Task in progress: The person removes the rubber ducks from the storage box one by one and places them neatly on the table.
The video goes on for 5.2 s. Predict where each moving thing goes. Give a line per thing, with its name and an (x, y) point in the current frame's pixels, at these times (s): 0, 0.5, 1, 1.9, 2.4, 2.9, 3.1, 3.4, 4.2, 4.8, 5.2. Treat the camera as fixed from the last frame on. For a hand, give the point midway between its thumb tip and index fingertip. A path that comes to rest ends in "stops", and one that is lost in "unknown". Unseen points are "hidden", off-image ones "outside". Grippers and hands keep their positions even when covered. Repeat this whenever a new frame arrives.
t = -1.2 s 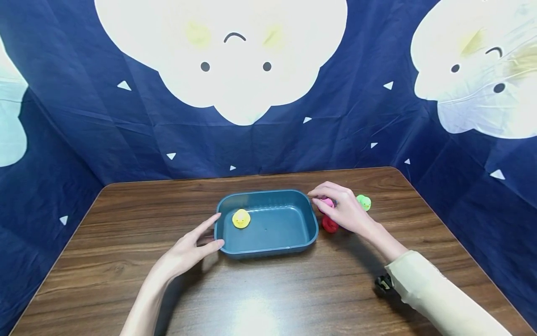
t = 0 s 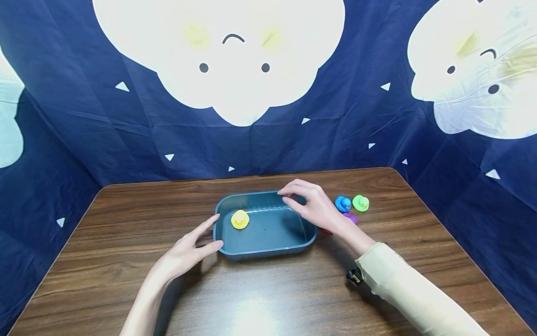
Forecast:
right hand: (274, 198) (260, 196) (245, 201) (231, 207) (228, 210) (227, 215) (226, 217) (226, 220) stops

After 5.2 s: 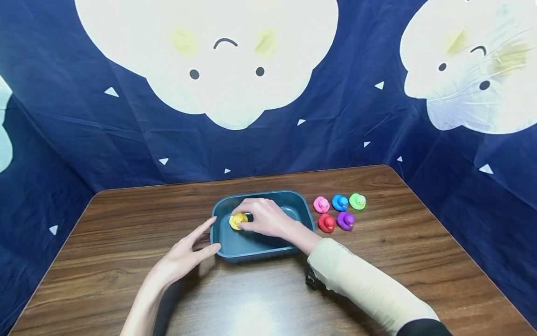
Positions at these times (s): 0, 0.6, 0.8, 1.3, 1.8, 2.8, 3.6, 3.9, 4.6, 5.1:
yellow rubber duck: (238, 221) (242, 220) (244, 220) (250, 217) (254, 217) (260, 213) (272, 209) (277, 208) (290, 204) (297, 202)
right hand: (226, 222) (230, 221) (232, 221) (239, 219) (243, 219) (251, 215) (263, 211) (269, 209) (282, 206) (290, 204)

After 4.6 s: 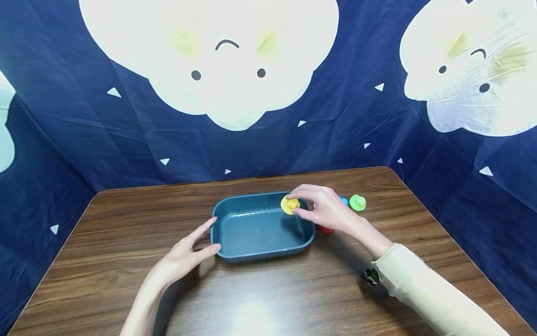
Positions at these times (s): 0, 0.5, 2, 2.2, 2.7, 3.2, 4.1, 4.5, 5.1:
yellow rubber duck: (290, 204) (297, 203) (323, 203) (328, 203) (339, 205) (351, 210) (364, 216) (365, 219) (364, 222)
right hand: (282, 206) (290, 204) (318, 204) (323, 205) (335, 208) (348, 212) (361, 221) stops

